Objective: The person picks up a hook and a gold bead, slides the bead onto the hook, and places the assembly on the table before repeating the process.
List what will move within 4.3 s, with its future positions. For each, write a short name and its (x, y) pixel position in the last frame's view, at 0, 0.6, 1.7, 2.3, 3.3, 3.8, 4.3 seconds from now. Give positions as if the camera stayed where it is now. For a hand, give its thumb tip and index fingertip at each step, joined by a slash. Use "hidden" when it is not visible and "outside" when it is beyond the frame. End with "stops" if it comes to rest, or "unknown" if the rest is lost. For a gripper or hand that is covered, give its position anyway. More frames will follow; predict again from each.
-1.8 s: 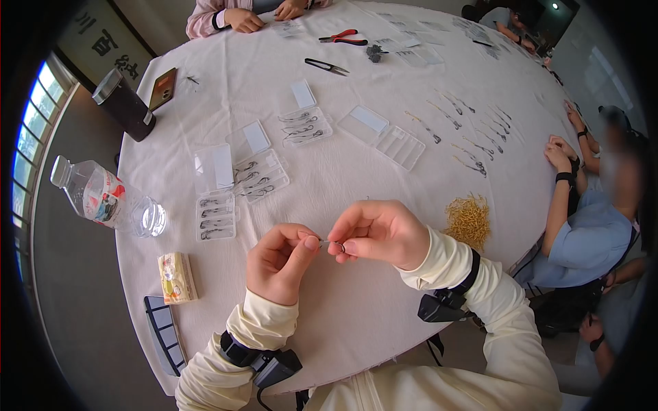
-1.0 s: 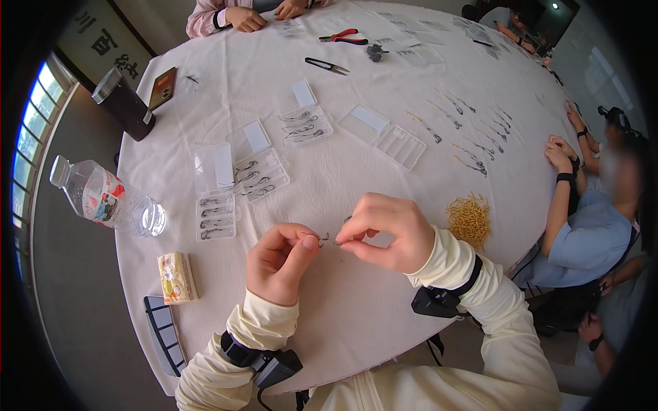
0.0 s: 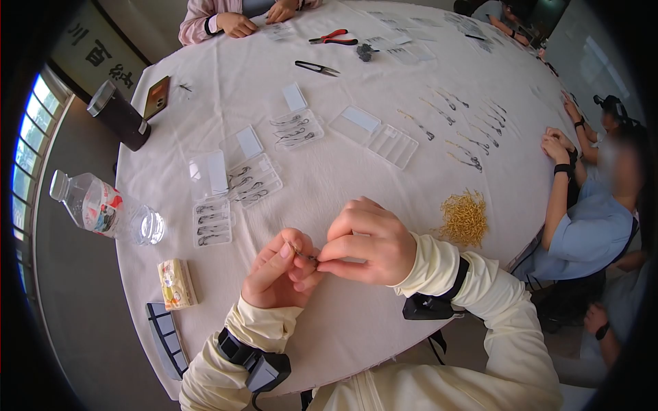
dark fishing hook with short line: (311, 258) (314, 249) (310, 247) (309, 252) (316, 251) (317, 260) (321, 244)
left hand: (288, 242)/(293, 245) (285, 240)/(292, 239) (282, 239)/(291, 240) (272, 241)/(280, 242) (281, 242)/(288, 243) (289, 248)/(295, 250) (306, 243)/(307, 245)
right hand: (327, 266)/(331, 259) (325, 264)/(327, 256) (322, 264)/(324, 254) (329, 257)/(323, 251) (329, 269)/(323, 261) (333, 258)/(339, 259) (332, 240)/(336, 237)

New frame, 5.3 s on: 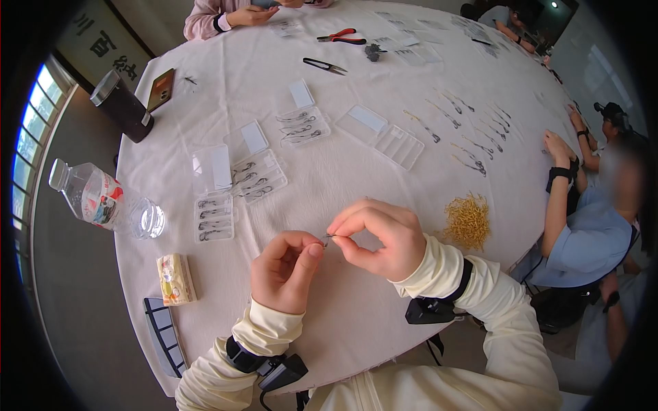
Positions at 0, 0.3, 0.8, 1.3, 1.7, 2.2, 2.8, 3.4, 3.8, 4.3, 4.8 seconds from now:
dark fishing hook with short line: (327, 238) (323, 242) (326, 243) (335, 249) (340, 252) (334, 248) (334, 247) (335, 259) (337, 262) (334, 247) (330, 251)
left hand: (316, 244)/(316, 247) (316, 246)/(314, 247) (318, 251)/(317, 249) (325, 256)/(323, 254) (329, 260)/(326, 260) (328, 257)/(322, 258) (326, 254)/(326, 254) (326, 259)/(328, 260) (326, 260)/(328, 261) (324, 253)/(323, 253) (318, 249)/(318, 255)
right hand: (341, 236)/(348, 232) (339, 241)/(347, 241) (339, 249)/(350, 242) (341, 257)/(354, 246) (345, 262)/(358, 250) (343, 258)/(351, 245) (343, 251)/(349, 241) (345, 252)/(345, 241) (348, 258)/(352, 252) (347, 242)/(353, 237) (344, 246)/(351, 244)

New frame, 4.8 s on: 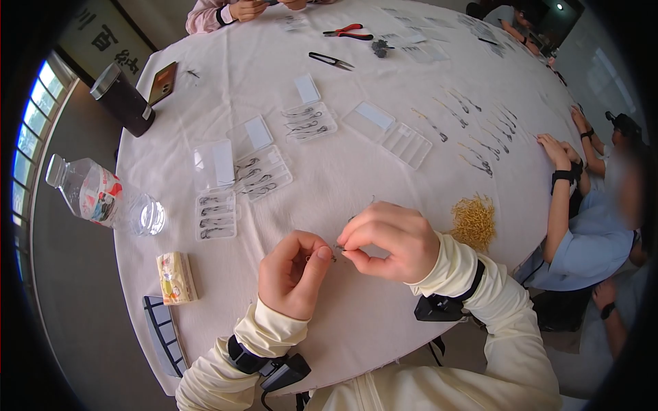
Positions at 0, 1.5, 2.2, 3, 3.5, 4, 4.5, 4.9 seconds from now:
right hand: (352, 246)/(359, 245) (354, 246)/(373, 236) (343, 246)/(331, 257) (356, 235)/(352, 236) (341, 253)/(344, 249) (346, 245)/(347, 239) (348, 245)/(357, 242) (357, 254)/(359, 248)

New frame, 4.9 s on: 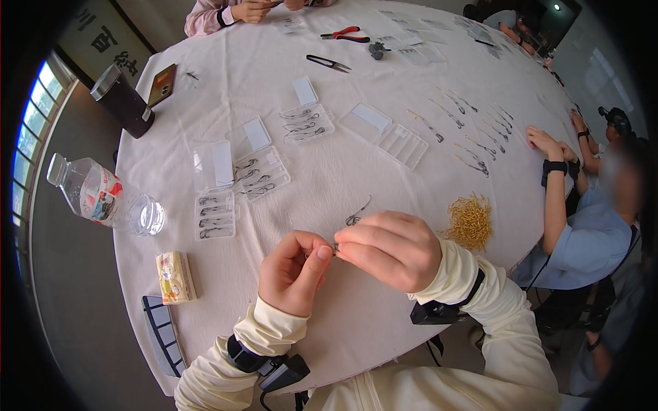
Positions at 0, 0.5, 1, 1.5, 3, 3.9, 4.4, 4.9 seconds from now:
dark fishing hook with short line: (336, 248) (338, 248) (344, 253) (347, 268) (340, 241) (345, 245) (341, 240) (344, 248)
left hand: (327, 247)/(327, 251) (329, 255)/(325, 255) (334, 261)/(332, 259) (335, 261)/(336, 261) (320, 244)/(321, 239) (335, 259)/(341, 252) (322, 247)/(322, 248) (336, 261)/(341, 250)
right hand: (354, 252)/(356, 246) (356, 256)/(359, 247) (352, 261)/(366, 253) (361, 235)/(362, 234) (358, 224)/(355, 225) (352, 241)/(351, 235) (358, 236)/(360, 231) (352, 244)/(357, 240)

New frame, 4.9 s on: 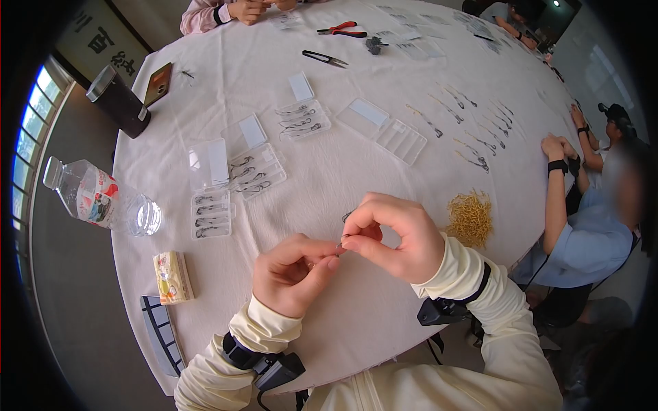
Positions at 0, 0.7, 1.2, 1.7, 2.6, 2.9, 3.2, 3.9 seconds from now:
dark fishing hook with short line: (340, 247) (340, 227) (324, 231) (327, 242) (345, 247) (338, 243) (337, 247) hidden
left hand: (333, 260)/(338, 249) (317, 242)/(319, 237) (306, 235)/(307, 234) (307, 240)/(309, 238) (318, 245)/(316, 247) (312, 241)/(309, 245) (312, 241)/(309, 245) (321, 255)/(319, 247)
right hand: (348, 242)/(354, 238) (368, 215)/(373, 212) (370, 209)/(375, 206) (363, 226)/(366, 214) (358, 239)/(353, 238) (353, 242)/(347, 238) (342, 253)/(346, 246) (344, 256)/(344, 249)

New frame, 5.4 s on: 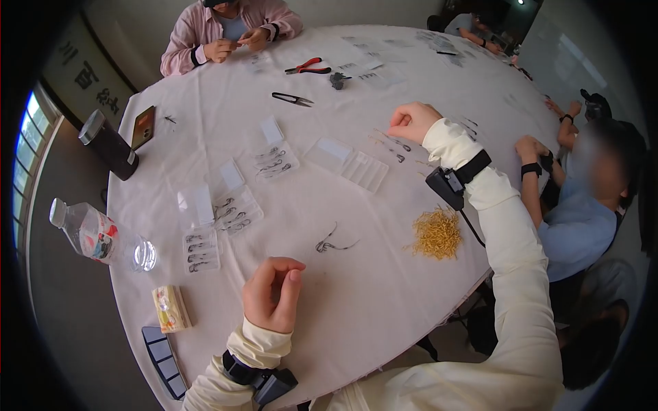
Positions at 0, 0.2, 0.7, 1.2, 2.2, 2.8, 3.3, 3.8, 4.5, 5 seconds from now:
thin gold tube bead: hidden hidden hidden hidden (313, 276) (305, 270) (302, 268) (302, 267) (303, 267) (307, 273)
dark fishing hook with short line: (331, 246) (331, 246) (331, 246) (331, 246) hidden (335, 255) (332, 273) (316, 267) (312, 264) (311, 271)
left hand: (293, 271)/(297, 270) (293, 269)/(298, 268) (292, 269)/(298, 269) (296, 275)/(299, 271) (307, 279)/(309, 276) (300, 275)/(296, 273) (297, 274)/(294, 273) (297, 273)/(293, 270) (299, 275)/(294, 270) (304, 279)/(305, 272)
right hand: (392, 134)/(397, 128) (398, 201)/(396, 192) (417, 250)/(414, 242) (390, 242)/(394, 236) (332, 259)/(328, 254) (348, 264)/(355, 260) (343, 276)/(337, 266) (322, 264)/(329, 259) (319, 264)/(326, 261) (314, 271)/(314, 267)

